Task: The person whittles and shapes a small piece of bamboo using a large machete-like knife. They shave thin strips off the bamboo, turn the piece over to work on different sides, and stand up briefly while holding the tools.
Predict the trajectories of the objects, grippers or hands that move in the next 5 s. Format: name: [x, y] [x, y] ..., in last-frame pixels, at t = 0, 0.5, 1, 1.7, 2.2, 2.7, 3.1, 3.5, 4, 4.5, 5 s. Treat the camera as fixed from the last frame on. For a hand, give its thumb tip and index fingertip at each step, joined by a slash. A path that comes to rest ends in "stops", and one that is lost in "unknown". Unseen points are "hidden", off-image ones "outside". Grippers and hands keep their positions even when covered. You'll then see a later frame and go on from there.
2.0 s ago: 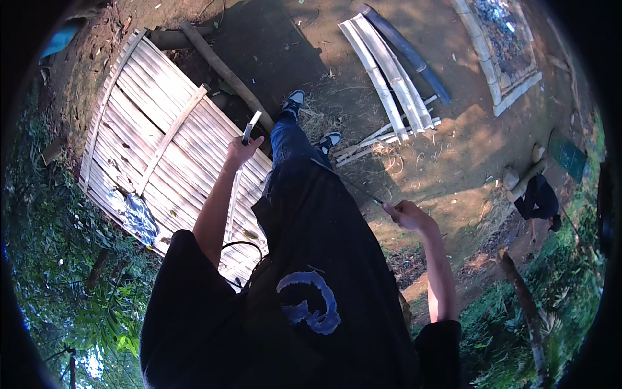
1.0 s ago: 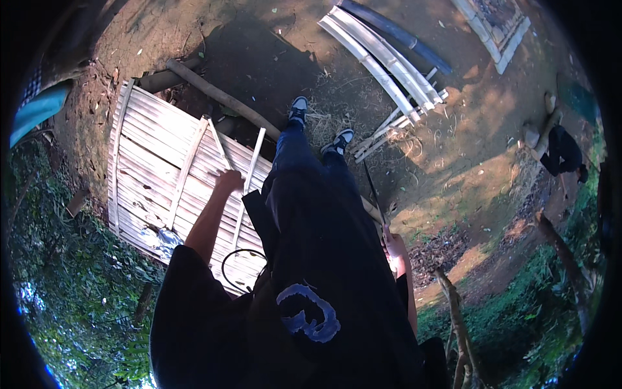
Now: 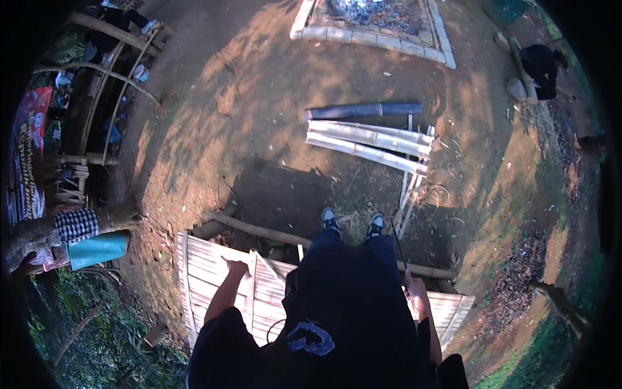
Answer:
large machete knife: [398, 245] [397, 254] [390, 267] [370, 272] [402, 232] [394, 237] [390, 263] [381, 238] [383, 209] [380, 204] [390, 241]
left hand: [256, 271]/[251, 261] [297, 241]/[291, 229] [318, 234]/[316, 223] [307, 311]/[310, 319] [345, 274]/[344, 269] [343, 273]/[340, 265] [327, 231]/[320, 227] [335, 252]/[319, 246] [328, 223]/[327, 223] [335, 241]/[327, 233] [343, 263]/[337, 254]
right hand: [405, 268]/[406, 287] [407, 262]/[419, 269] [404, 267]/[417, 266] [379, 276]/[374, 286] [410, 243]/[401, 250] [405, 253]/[400, 262] [406, 261]/[413, 258] [394, 241]/[405, 247] [389, 217]/[400, 225] [391, 221]/[400, 225] [390, 265]/[389, 271]

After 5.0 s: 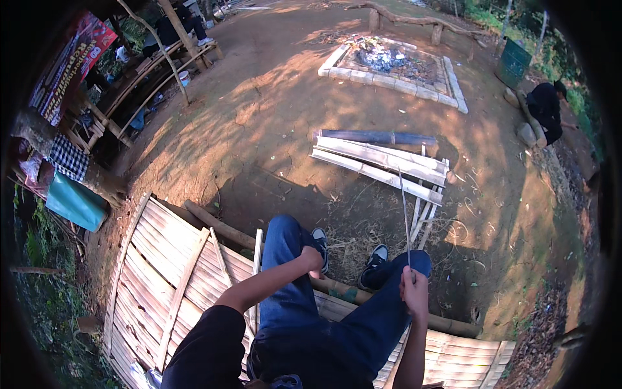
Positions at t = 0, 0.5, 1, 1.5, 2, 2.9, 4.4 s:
large machete knife: [405, 222] [396, 261] [393, 269] [401, 276] [374, 200] [325, 189] [356, 186]
long pale bamboo strip: [256, 277] [256, 277] [256, 276] [259, 278] [244, 244] [294, 252] [125, 212]
left hand: [328, 279]/[321, 268] [272, 305]/[269, 296] [266, 285]/[255, 276] [261, 275]/[259, 270] [248, 223]/[249, 213] [299, 244]/[300, 239] unknown
right hand: [406, 266]/[403, 282] [394, 302]/[387, 319] [391, 315]/[381, 331] [386, 320]/[381, 335] [369, 269]/[380, 274] [341, 244]/[354, 247] [366, 228]/[369, 236]

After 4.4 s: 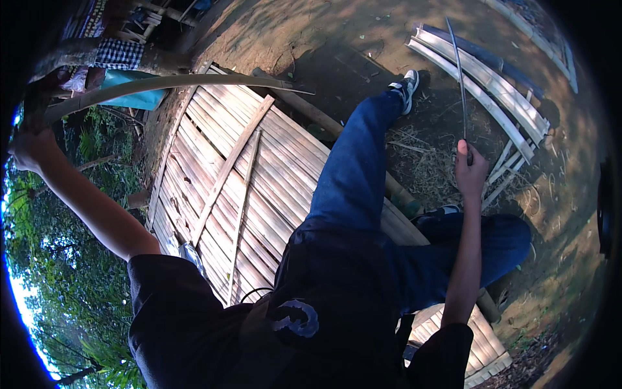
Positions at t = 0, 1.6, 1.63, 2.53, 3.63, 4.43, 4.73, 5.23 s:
large machete knife: [461, 86] [469, 97] [466, 96] [363, 121] [421, 90] [487, 103] [487, 94] [345, 152]
thin bamboo strip: [242, 212] [259, 163] [259, 160] [450, 202] [451, 201] [429, 222] [410, 202] [432, 207]
long pale bamboo strip: [155, 84] [351, 163] stops
right hand: [460, 140]/[459, 152] [449, 152]/[452, 165] [447, 152]/[451, 164] [398, 174]/[413, 177] [438, 167]/[441, 169] [474, 140]/[470, 164] [477, 158]/[463, 172] [394, 191]/[414, 181]

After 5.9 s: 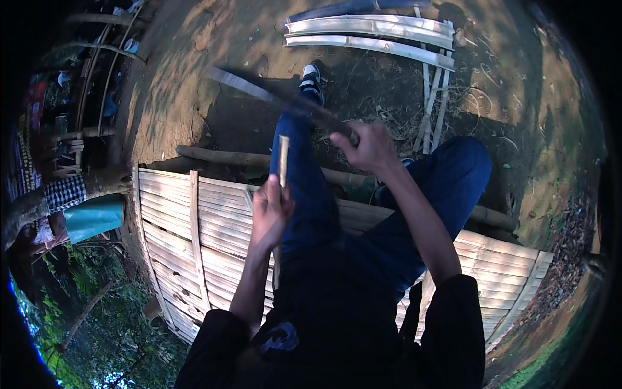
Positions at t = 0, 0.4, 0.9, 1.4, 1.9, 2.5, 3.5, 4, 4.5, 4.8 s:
large machete knife: [282, 101] [321, 57] [252, 195] [248, 184] [273, 145] [272, 144] [353, 47] [364, 51] [365, 48] [363, 44]
thin bamboo strip: [279, 209] [273, 206] [286, 211] [289, 207] [281, 201] [272, 205] [280, 210] [312, 210] [307, 213] [305, 214]
left hand: [279, 175]/[289, 201] [276, 171]/[293, 185] [295, 172]/[301, 182] [299, 180]/[307, 178] [285, 148]/[294, 158] [282, 151]/[291, 160] [285, 164]/[300, 181] [235, 256]/[234, 185] unknown
right hand: [336, 139]/[356, 139] [355, 132]/[362, 142] [318, 199]/[331, 177] [321, 194]/[336, 174] [330, 157]/[354, 141] [329, 164]/[350, 149] [356, 115]/[362, 127] [334, 130]/[332, 139] [337, 126]/[342, 122] [338, 126]/[340, 133]

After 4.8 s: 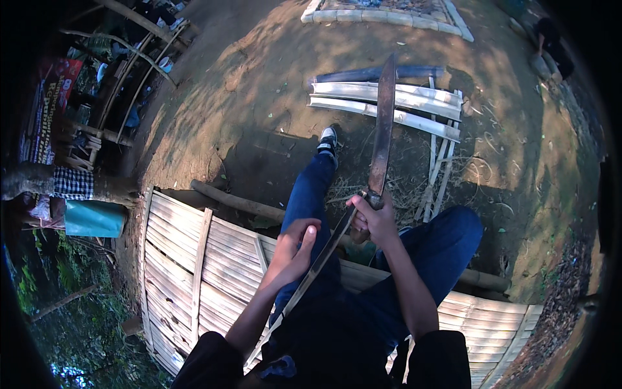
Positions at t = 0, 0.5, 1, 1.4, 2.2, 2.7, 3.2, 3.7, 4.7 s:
large machete knife: [384, 126] [329, 147] [283, 202] [280, 224] [299, 179] [355, 123] [274, 216] [283, 233] [296, 205]
thin bamboo strip: [316, 267] [305, 237] [306, 235] [314, 240] [299, 235] [307, 270] [298, 252] [312, 252] [281, 243]
left hand: [316, 226]/[319, 225] [308, 210]/[317, 225] [312, 204]/[321, 214] [323, 225]/[331, 224] [306, 208]/[310, 231] [309, 234]/[311, 261] [308, 223]/[311, 241] [323, 234]/[326, 231] [293, 215]/[295, 233]
right hand: [354, 196]/[355, 202] [352, 209]/[360, 205] [335, 225]/[354, 210] [332, 237]/[356, 217] [351, 220]/[363, 208] [374, 175]/[383, 190] [334, 231]/[355, 218] [333, 242]/[356, 223] [338, 221]/[363, 208]

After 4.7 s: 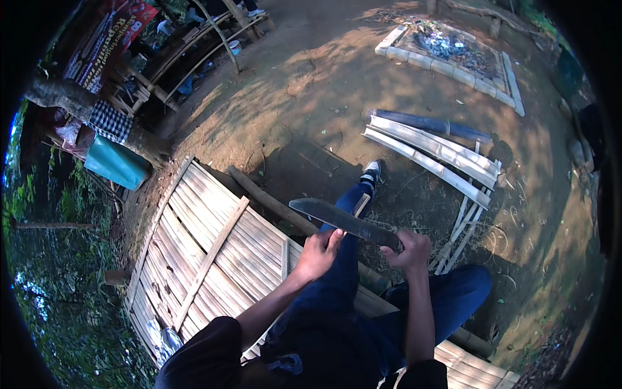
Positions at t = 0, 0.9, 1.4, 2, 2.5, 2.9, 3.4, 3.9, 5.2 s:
large machete knife: [342, 221] [451, 164] [320, 225] [473, 181] [422, 166] [313, 238] [317, 245] [338, 225] [460, 162]
thin bamboo strip: [321, 251] [308, 248] [322, 258] [311, 283] [333, 253] [333, 260] [337, 268] [324, 261] [338, 252]
left hand: [341, 229]/[335, 246] [326, 228]/[322, 244] [342, 229]/[345, 246] [335, 259]/[321, 284] [349, 243]/[345, 254] [347, 250]/[351, 243] [350, 253]/[350, 246] [341, 228]/[340, 248] [356, 239]/[347, 254]
right hand: [377, 246]/[398, 242] [438, 212]/[432, 228] [361, 254]/[378, 247] [453, 207]/[440, 223] [413, 231]/[403, 241] [358, 265]/[376, 251] [369, 268]/[384, 253] [377, 246]/[400, 242] [443, 214]/[426, 229]

